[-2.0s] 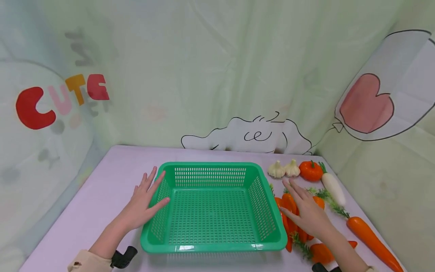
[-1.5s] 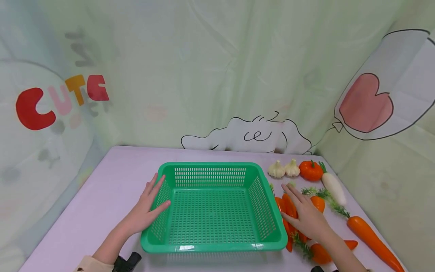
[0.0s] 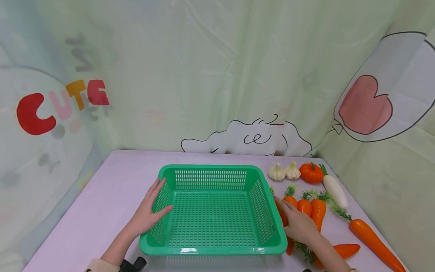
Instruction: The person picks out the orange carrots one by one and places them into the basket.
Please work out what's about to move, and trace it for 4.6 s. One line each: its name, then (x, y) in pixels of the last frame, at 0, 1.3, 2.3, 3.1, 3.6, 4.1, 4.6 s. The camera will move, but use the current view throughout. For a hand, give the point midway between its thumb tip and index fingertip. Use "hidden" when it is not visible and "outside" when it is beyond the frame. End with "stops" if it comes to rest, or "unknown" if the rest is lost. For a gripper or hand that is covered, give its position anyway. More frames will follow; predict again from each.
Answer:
orange carrot with green leaves: (291, 205) (294, 205) (290, 210) (287, 201) (274, 195) (258, 191) (238, 192)
right hand: (282, 212) (281, 210) (292, 200) (289, 190) (273, 184) (257, 182) (241, 182)

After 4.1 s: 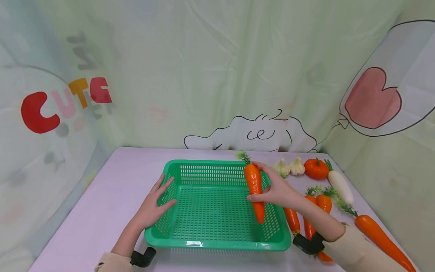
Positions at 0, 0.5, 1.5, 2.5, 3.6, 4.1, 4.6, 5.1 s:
orange carrot with green leaves: (256, 190) (240, 191) (209, 194) (190, 205) (184, 210) (184, 212) stops
right hand: (260, 178) (244, 179) (214, 184) (194, 196) (189, 199) (190, 200) (191, 197) (197, 193)

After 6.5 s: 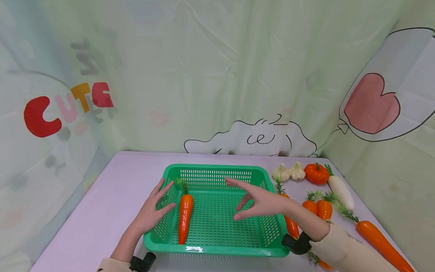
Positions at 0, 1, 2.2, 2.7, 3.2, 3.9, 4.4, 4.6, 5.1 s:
right hand: (239, 196) (277, 189) (295, 189) (296, 194) (295, 198) (292, 204) stops

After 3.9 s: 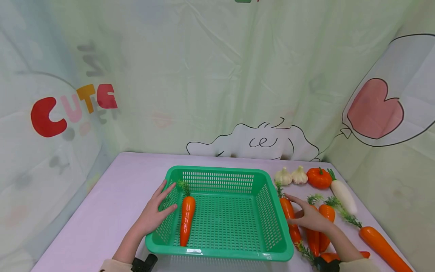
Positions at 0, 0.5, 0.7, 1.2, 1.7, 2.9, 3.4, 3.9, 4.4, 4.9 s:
orange carrot with green leaves: (290, 218) (290, 219) (289, 220) (290, 220) (292, 217) (289, 206) (279, 203) (266, 200) (253, 197) (239, 195)
right hand: (294, 208) (292, 210) (292, 210) (293, 209) (296, 204) (294, 192) (283, 188) (271, 187) (258, 184) (244, 183)

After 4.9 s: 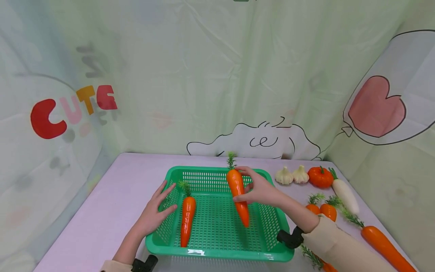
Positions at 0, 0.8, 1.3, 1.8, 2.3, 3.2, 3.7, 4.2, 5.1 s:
orange carrot with green leaves: (239, 195) (222, 199) (213, 204) (209, 209) (207, 213) (202, 217) stops
right hand: (244, 183) (228, 187) (219, 194) (215, 197) (214, 203) (210, 205) (210, 204) (213, 196) (227, 189)

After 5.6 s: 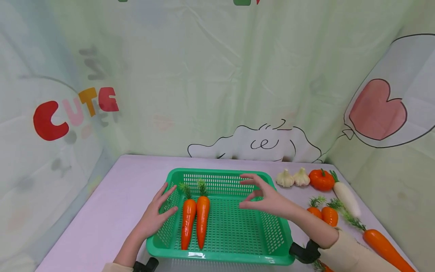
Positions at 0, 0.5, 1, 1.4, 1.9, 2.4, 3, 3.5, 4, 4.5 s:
orange carrot with green leaves: (314, 212) (314, 212) (314, 212) (314, 212) (314, 212) (314, 212) (314, 212) (314, 212) (315, 230) (313, 229)
right hand: (249, 189) (272, 187) (291, 187) (304, 187) (317, 190) (324, 194) (327, 200) (325, 204) (324, 206) (322, 208)

